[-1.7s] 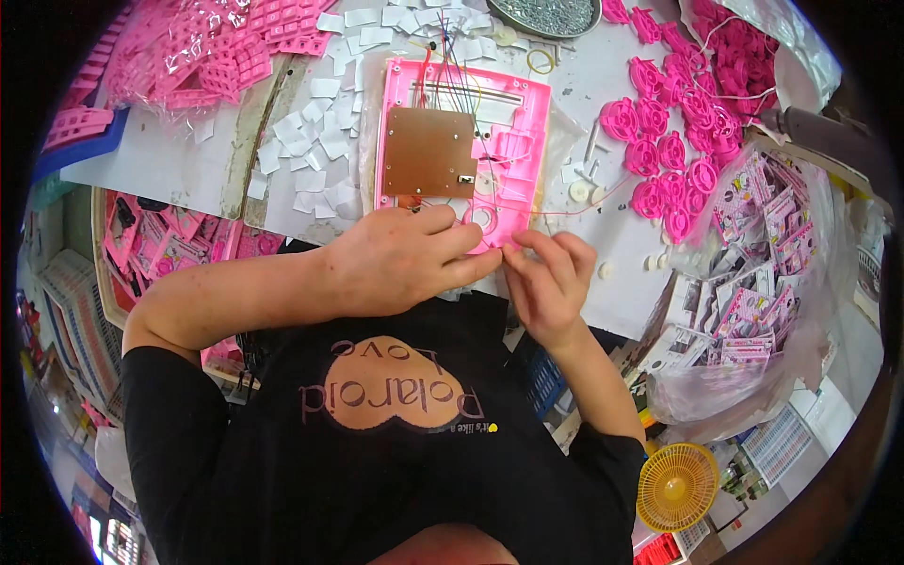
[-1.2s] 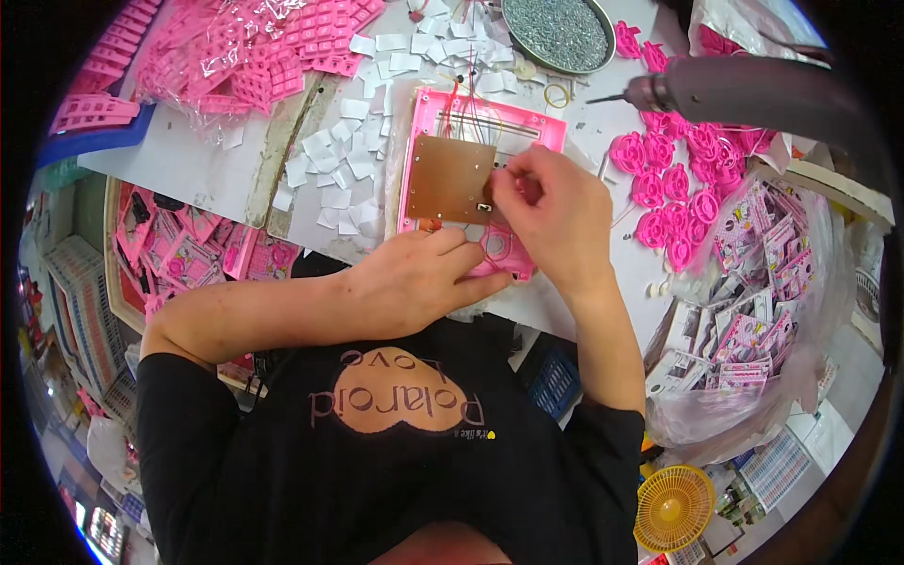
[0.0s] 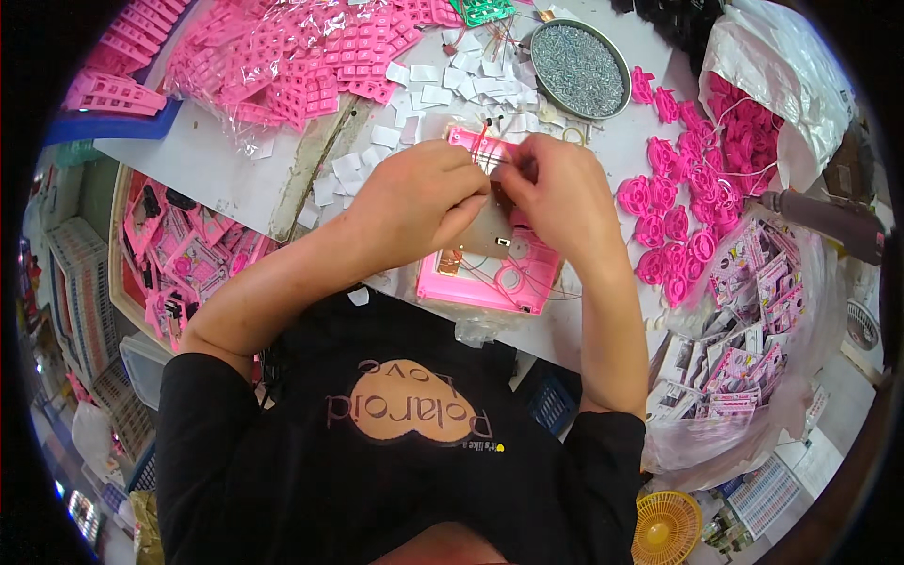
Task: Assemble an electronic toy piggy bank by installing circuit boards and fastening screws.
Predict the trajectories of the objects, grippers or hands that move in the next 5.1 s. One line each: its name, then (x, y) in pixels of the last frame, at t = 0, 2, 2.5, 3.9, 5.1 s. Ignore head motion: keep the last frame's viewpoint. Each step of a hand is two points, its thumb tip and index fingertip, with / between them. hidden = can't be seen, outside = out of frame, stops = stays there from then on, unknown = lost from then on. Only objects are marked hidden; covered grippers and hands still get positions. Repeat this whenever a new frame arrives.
left hand: (472, 203)/(477, 185) (503, 174)/(512, 165) (501, 177)/(505, 171) (511, 185)/(509, 170) (513, 180)/(513, 176)
right hand: (505, 169)/(522, 166) (545, 196)/(549, 172) (524, 243)/(524, 235) (530, 208)/(539, 199) (532, 227)/(531, 208)

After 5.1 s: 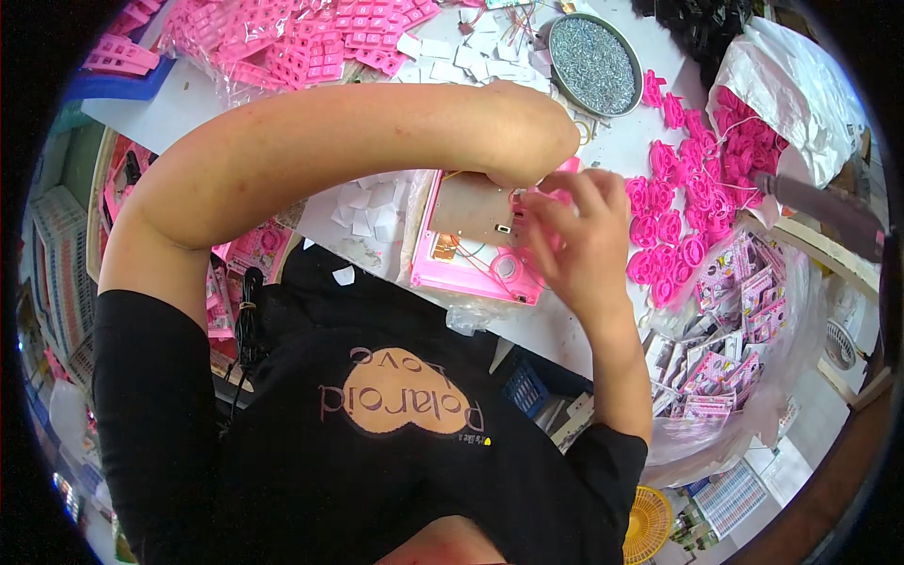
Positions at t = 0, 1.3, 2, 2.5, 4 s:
small wired switch: hidden hidden (521, 165) (505, 168) (497, 182)
left hand: (517, 168)/(516, 163) (479, 109)/(460, 93) (496, 166)/(497, 151) (484, 173)/(491, 161) (470, 183)/(477, 168)
right hand: (532, 217)/(533, 198) (527, 227)/(519, 187) (517, 179)/(531, 157) outside (511, 231)/(519, 180)

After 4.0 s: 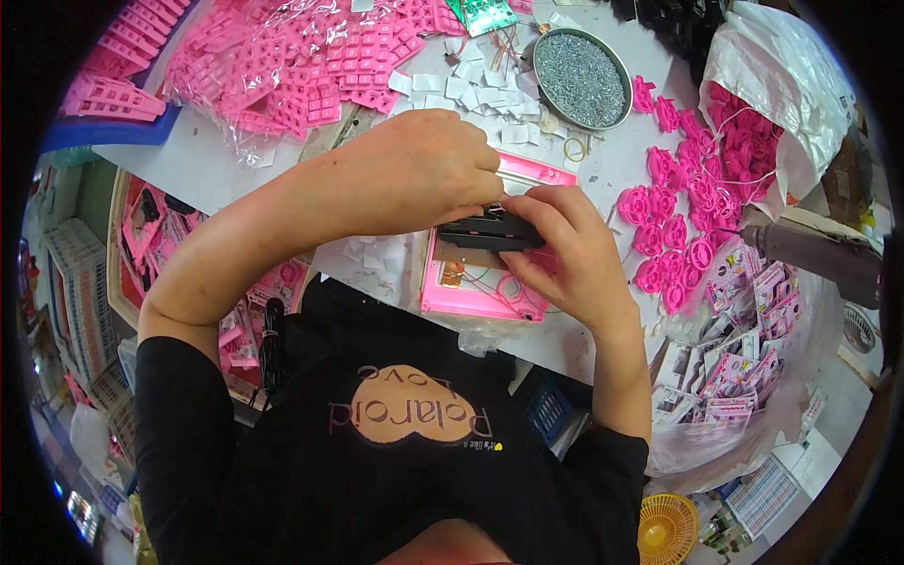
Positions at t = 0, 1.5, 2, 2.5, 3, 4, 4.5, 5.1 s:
black plastic feeder mechanism: (490, 230) (470, 235) (481, 231) (502, 233) stops
gray electric screwdriver: (816, 257) (816, 257) (816, 257) (765, 125) (774, 155) (765, 179) (770, 301) (716, 371)
left hand: (467, 212)/(472, 197) (465, 225)/(454, 214) (480, 194)/(470, 182) (573, 83)/(572, 80) (577, 75)/(568, 70) (571, 66)/(562, 62) (533, 223)/(537, 209) (486, 297)/(501, 275)
right hand: (512, 253)/(514, 205) (512, 261)/(492, 223) (551, 263)/(543, 215) (769, 109)/(771, 62) (740, 117)/(748, 82) (710, 139)/(726, 103) (750, 289)/(779, 212) (635, 414)/(705, 338)

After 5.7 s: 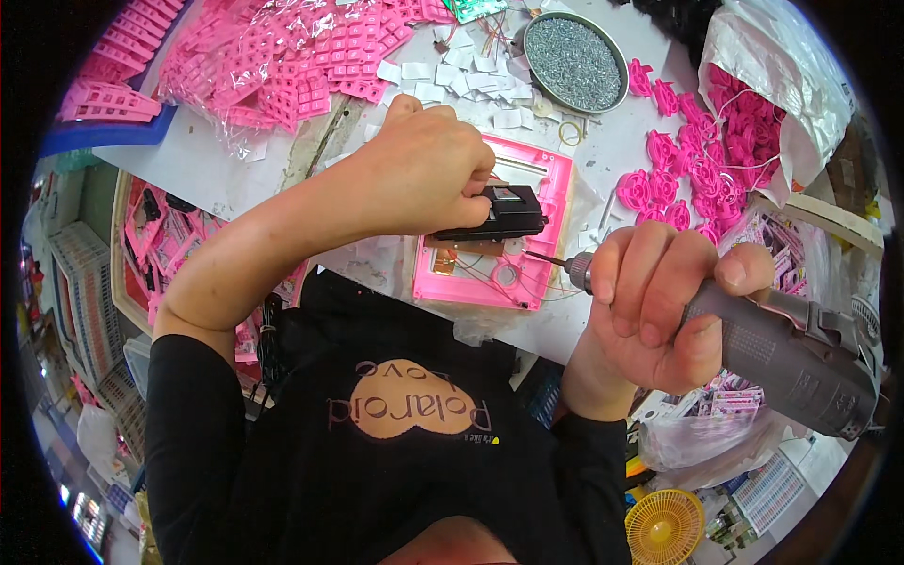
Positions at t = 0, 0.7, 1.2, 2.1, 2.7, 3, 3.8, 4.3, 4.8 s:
black plastic feeder mechanism: (494, 213) (484, 215) (483, 220) (501, 212) (508, 161) (509, 160) (503, 152) (503, 152) (533, 163)
gray electric screwdriver: (742, 336) (710, 305) (683, 316) (795, 159) (795, 159) (795, 159) (781, 116) (761, 291) (757, 230)
left hand: (463, 204)/(452, 190) (451, 249)/(470, 198) (456, 254)/(470, 203) (453, 241)/(462, 173) (465, 232)/(481, 165) (462, 199)/(476, 146) (567, 59)/(558, 61) (533, 208)/(531, 200) (519, 187)/(523, 154)
right hand: (700, 367)/(743, 266) (594, 264)/(638, 175) (527, 255)/(571, 195) (520, 240)/(523, 184) (532, 188)/(539, 146) (530, 188)/(531, 152) (737, 118)/outside (766, 284)/(785, 193) (698, 170)/(713, 128)

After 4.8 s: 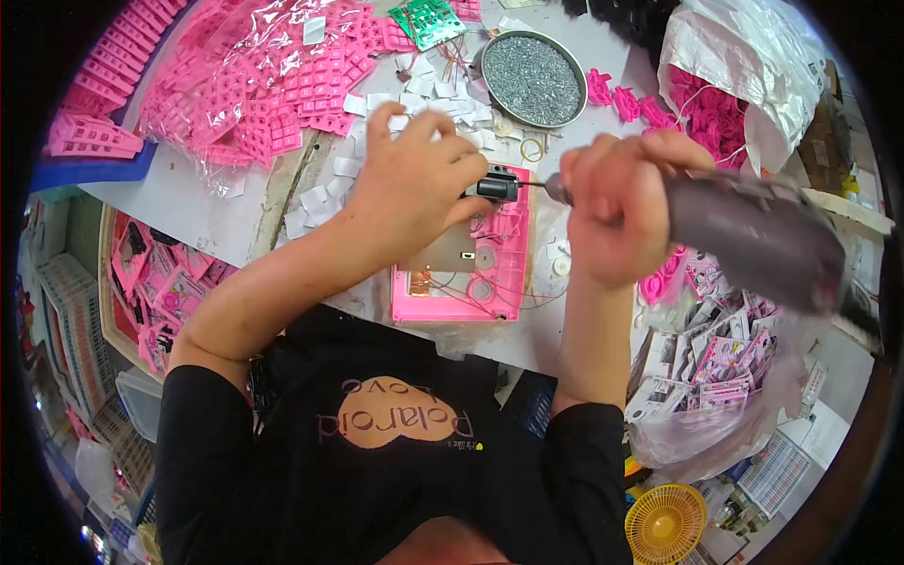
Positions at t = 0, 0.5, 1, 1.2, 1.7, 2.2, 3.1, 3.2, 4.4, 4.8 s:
pink panel with brown circuit board and wires: (463, 244) (463, 244) (185, 325) (180, 296) stops
black plastic feeder mechanism: (489, 185) (485, 184) (157, 273) (188, 282) hidden hidden hidden hidden hidden hidden
gray electric screwdriver: (713, 223) (647, 154) (770, 165) stops
dark pink round dial: hidden hidden (594, 198) (563, 215) (484, 250) stops
pink front panel with keypad holes: hidden hidden hidden hidden hidden hidden (266, 146) (287, 164) (431, 216) (425, 216)
printed Hello Kitty faceplate card: hidden hidden hidden hidden hidden hidden (715, 239) (715, 237) (420, 215) (400, 217)
left hand: (482, 207)/(482, 175) (477, 204)/(482, 176) (146, 302)/(145, 256) (195, 305)/(193, 263) (443, 323)/(464, 274) unknown
right hand: (642, 175)/(653, 133) (520, 139)/(544, 126) (598, 194)/(596, 179) (578, 207)/(581, 199) (496, 246)/(501, 240) (495, 250)/(502, 238) (692, 252)/(719, 255) (692, 248)/(720, 252) (463, 265)/(483, 195) (432, 273)/(470, 194)

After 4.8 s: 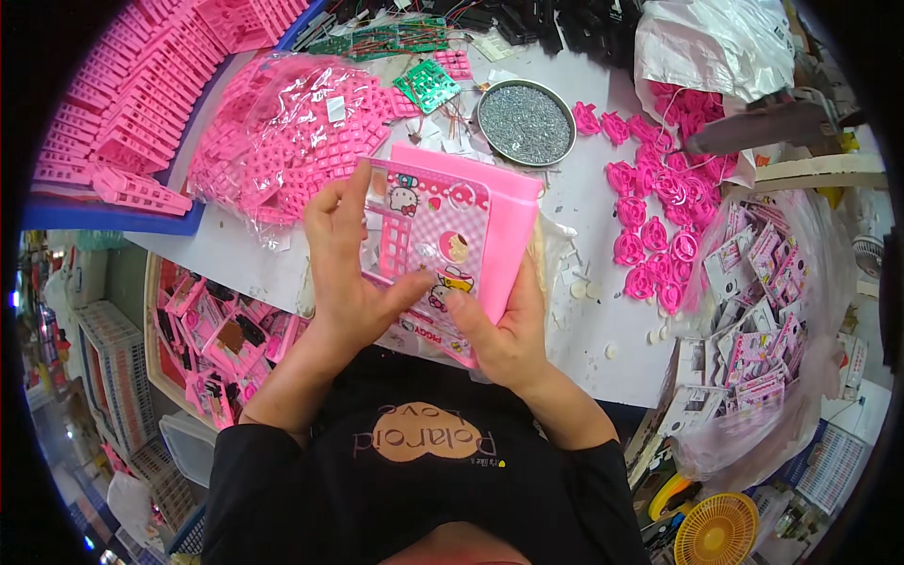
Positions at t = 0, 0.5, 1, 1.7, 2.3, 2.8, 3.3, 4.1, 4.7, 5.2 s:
pink front panel with keypad holes: (445, 254) (450, 264) (441, 267) (441, 221) (459, 219) (480, 276) stops
printed Hello Kitty faceplate card: (424, 257) (423, 274) (428, 281) (430, 237) (450, 240) hidden hidden hidden hidden hidden
left hand: (438, 280)/(353, 166) (428, 286)/(369, 184) (405, 246)/(368, 183) (343, 178)/(372, 192) (371, 191)/(382, 174) (411, 338)/(444, 318) (442, 355)/(477, 303) (451, 356)/(476, 308) (506, 271)/(492, 251) (489, 296)/(494, 278)
right hand: (455, 301)/(482, 232) (458, 311)/(472, 231) (461, 319)/(463, 229) (482, 314)/(490, 250) (510, 302)/(517, 238) (537, 284)/(526, 241) (591, 256)/(597, 222) (522, 183)/(518, 170) (533, 228)/(523, 210) (528, 280)/(526, 267)

